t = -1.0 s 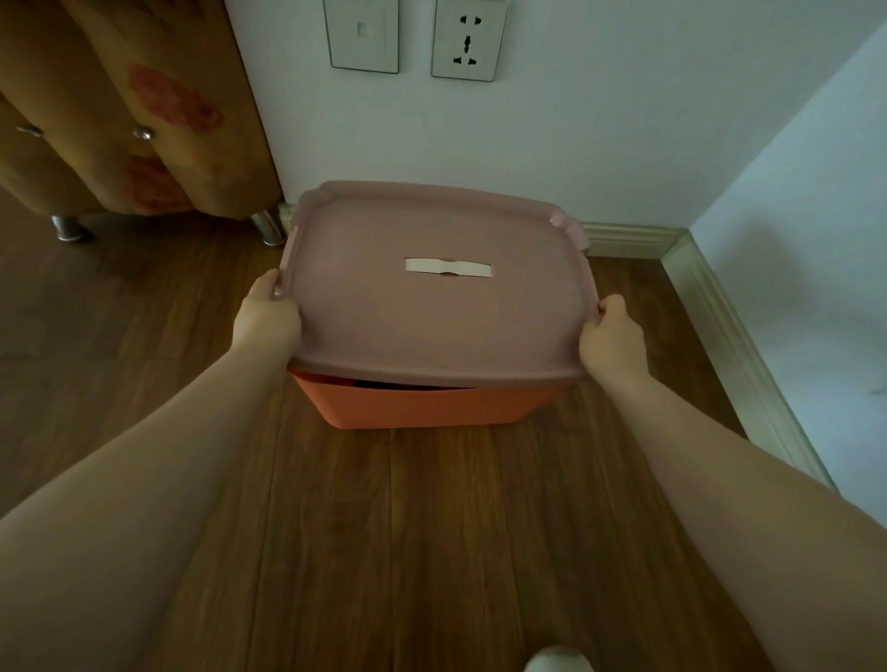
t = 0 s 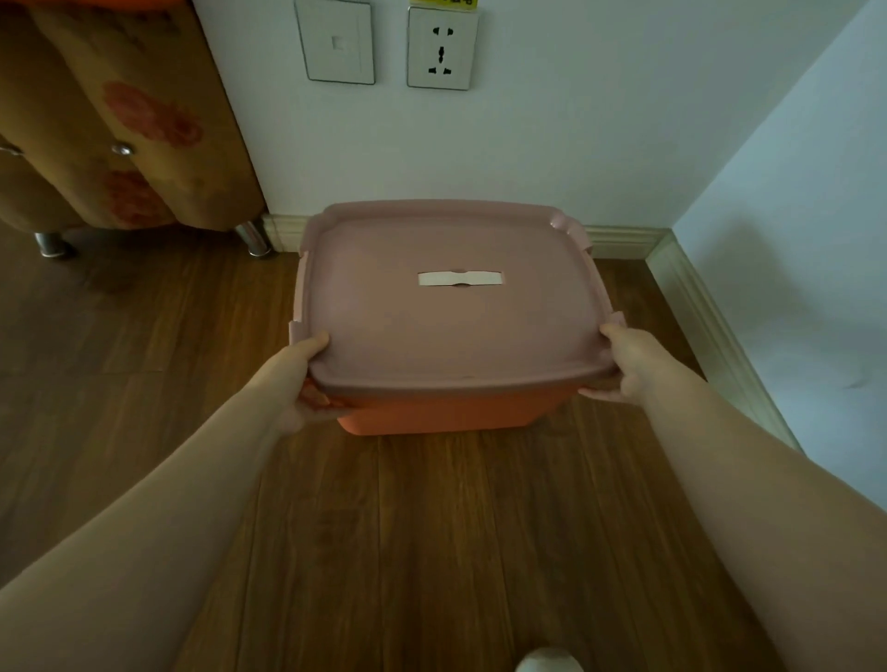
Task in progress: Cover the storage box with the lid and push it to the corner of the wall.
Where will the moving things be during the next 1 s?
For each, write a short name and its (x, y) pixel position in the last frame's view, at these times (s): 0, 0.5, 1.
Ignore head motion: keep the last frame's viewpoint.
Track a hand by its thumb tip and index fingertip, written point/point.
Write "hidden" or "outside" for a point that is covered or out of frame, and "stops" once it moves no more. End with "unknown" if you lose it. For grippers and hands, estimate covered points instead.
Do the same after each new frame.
pink plastic lid with white handle: (455, 294) (604, 267) (649, 230)
orange plastic storage box: (450, 409) (573, 375) (615, 326)
left hand: (334, 339)/(323, 347) (501, 302)/(486, 304) (551, 250)/(539, 259)
right hand: (596, 330)/(597, 334) (695, 340)/(693, 346) (735, 274)/(727, 299)

